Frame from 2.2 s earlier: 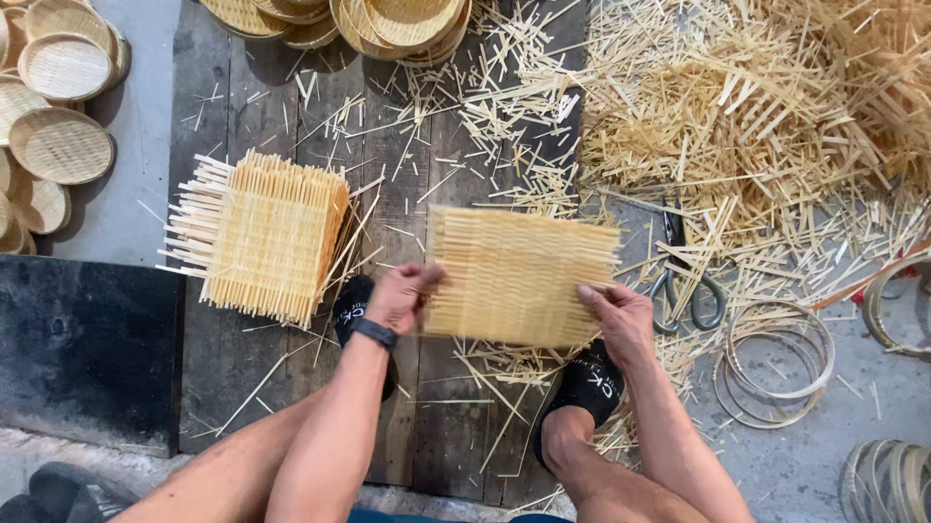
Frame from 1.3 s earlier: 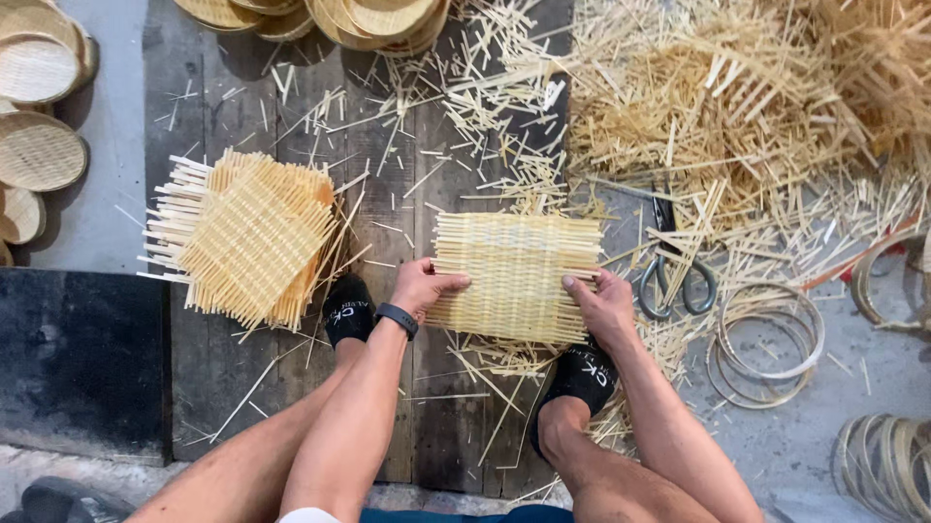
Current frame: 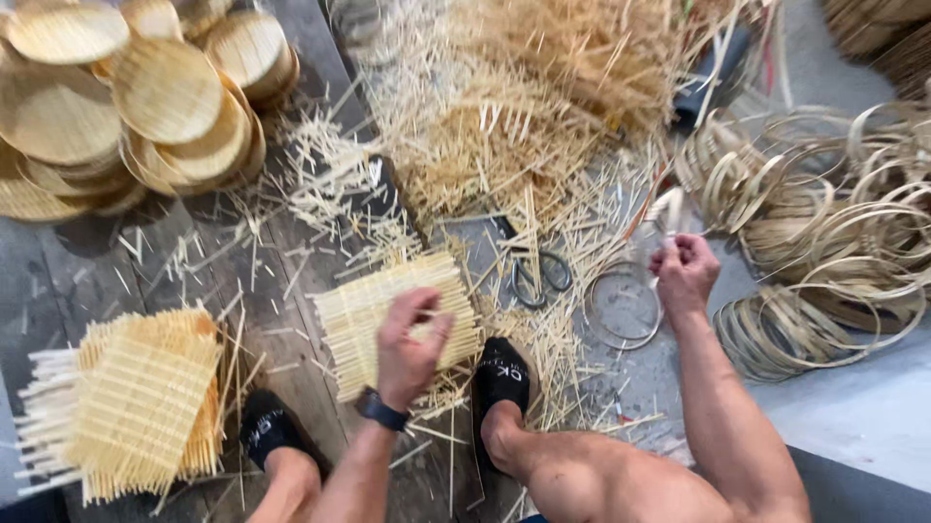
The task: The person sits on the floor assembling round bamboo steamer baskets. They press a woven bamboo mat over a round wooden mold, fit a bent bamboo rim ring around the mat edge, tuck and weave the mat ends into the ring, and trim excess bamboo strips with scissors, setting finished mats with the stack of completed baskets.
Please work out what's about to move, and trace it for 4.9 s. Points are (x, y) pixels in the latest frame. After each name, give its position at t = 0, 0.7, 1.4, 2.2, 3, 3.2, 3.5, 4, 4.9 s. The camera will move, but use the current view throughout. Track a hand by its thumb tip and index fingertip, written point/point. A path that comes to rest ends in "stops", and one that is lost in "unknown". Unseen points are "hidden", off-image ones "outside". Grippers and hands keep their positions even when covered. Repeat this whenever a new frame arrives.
bamboo rim ring: (666, 232) (609, 213) (499, 244) (440, 371) (384, 329) (383, 316) (400, 308) (398, 314) (404, 315)
left hand: (448, 316)/(434, 295) (552, 267)/(519, 222) (457, 251)/(475, 255) (348, 262)/(377, 314) (327, 279)/(323, 304) (314, 280)/(326, 293) (358, 310)/(354, 307) (359, 319)/(353, 315) (365, 318)/(361, 316)
right hand: (665, 238)/(665, 239) (646, 229)/(641, 225) (522, 240)/(524, 210) (379, 300)/(385, 289) (418, 257)/(444, 280) (434, 267)/(428, 274) (442, 285)/(443, 274) (438, 288)/(443, 279) (446, 289)/(449, 280)

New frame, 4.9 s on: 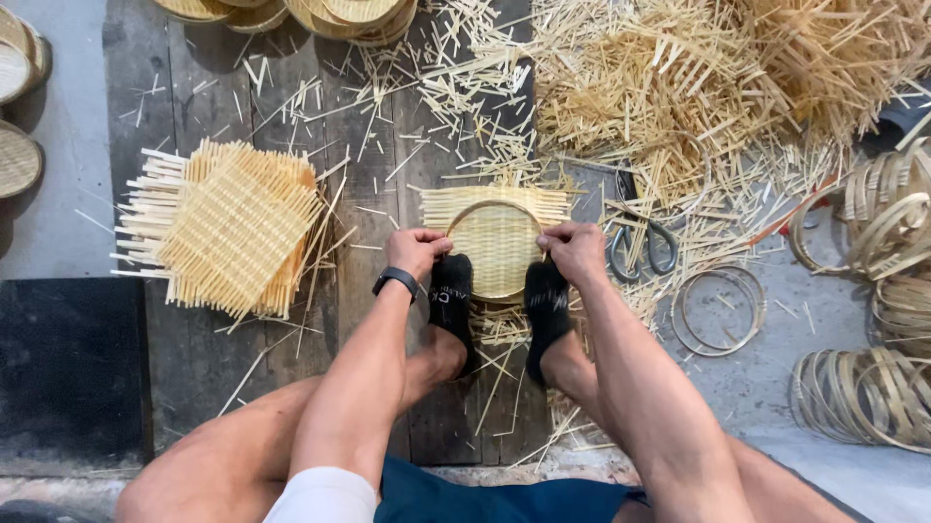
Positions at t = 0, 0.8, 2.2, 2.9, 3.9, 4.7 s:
pale woven bamboo mat: (495, 244) (515, 242) (502, 263) (504, 260) (503, 267) (517, 263)
round wooden mold: hidden hidden (483, 260) (489, 263) (485, 268) (505, 261)
large metal scissors: (639, 235) (639, 235) (639, 235) (628, 246) (745, 176) (581, 262)
left hand: (451, 238)/(446, 234) (498, 204)/(498, 205) (489, 294)/(451, 242) (475, 287)/(508, 238) (507, 297)/(464, 243) (517, 291)/(499, 237)
right hand: (541, 239)/(546, 230) (475, 306)/(482, 245) (658, 241)/(652, 219) (615, 282)/(645, 259) (748, 197)/(775, 200) (584, 276)/(608, 273)

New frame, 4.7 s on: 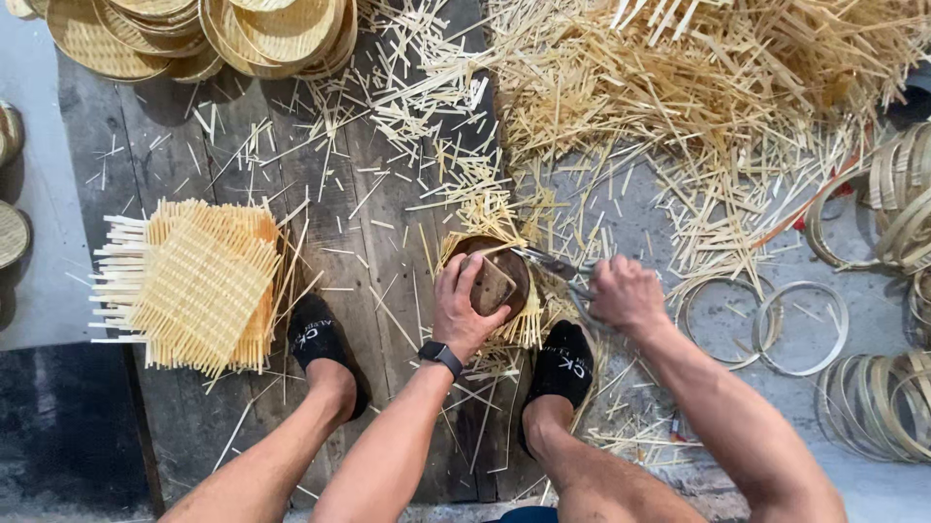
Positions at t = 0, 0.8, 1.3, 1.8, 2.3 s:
pale woven bamboo mat: (495, 288) (477, 287) (477, 289) (454, 282) (460, 278)
round wooden mold: (489, 280) (481, 281) (484, 286) (464, 285) (470, 285)
large metal scissors: (570, 275) (568, 266) (561, 266) (551, 264) (540, 267)
left hand: (506, 310)/(478, 256) (503, 309)/(465, 256) (489, 314)/(484, 260) (501, 301)/(471, 261) (492, 312)/(454, 256)
right hand: (580, 284)/(608, 278) (587, 264)/(601, 256) (573, 271)/(593, 245) (563, 279)/(591, 252) (565, 274)/(577, 250)

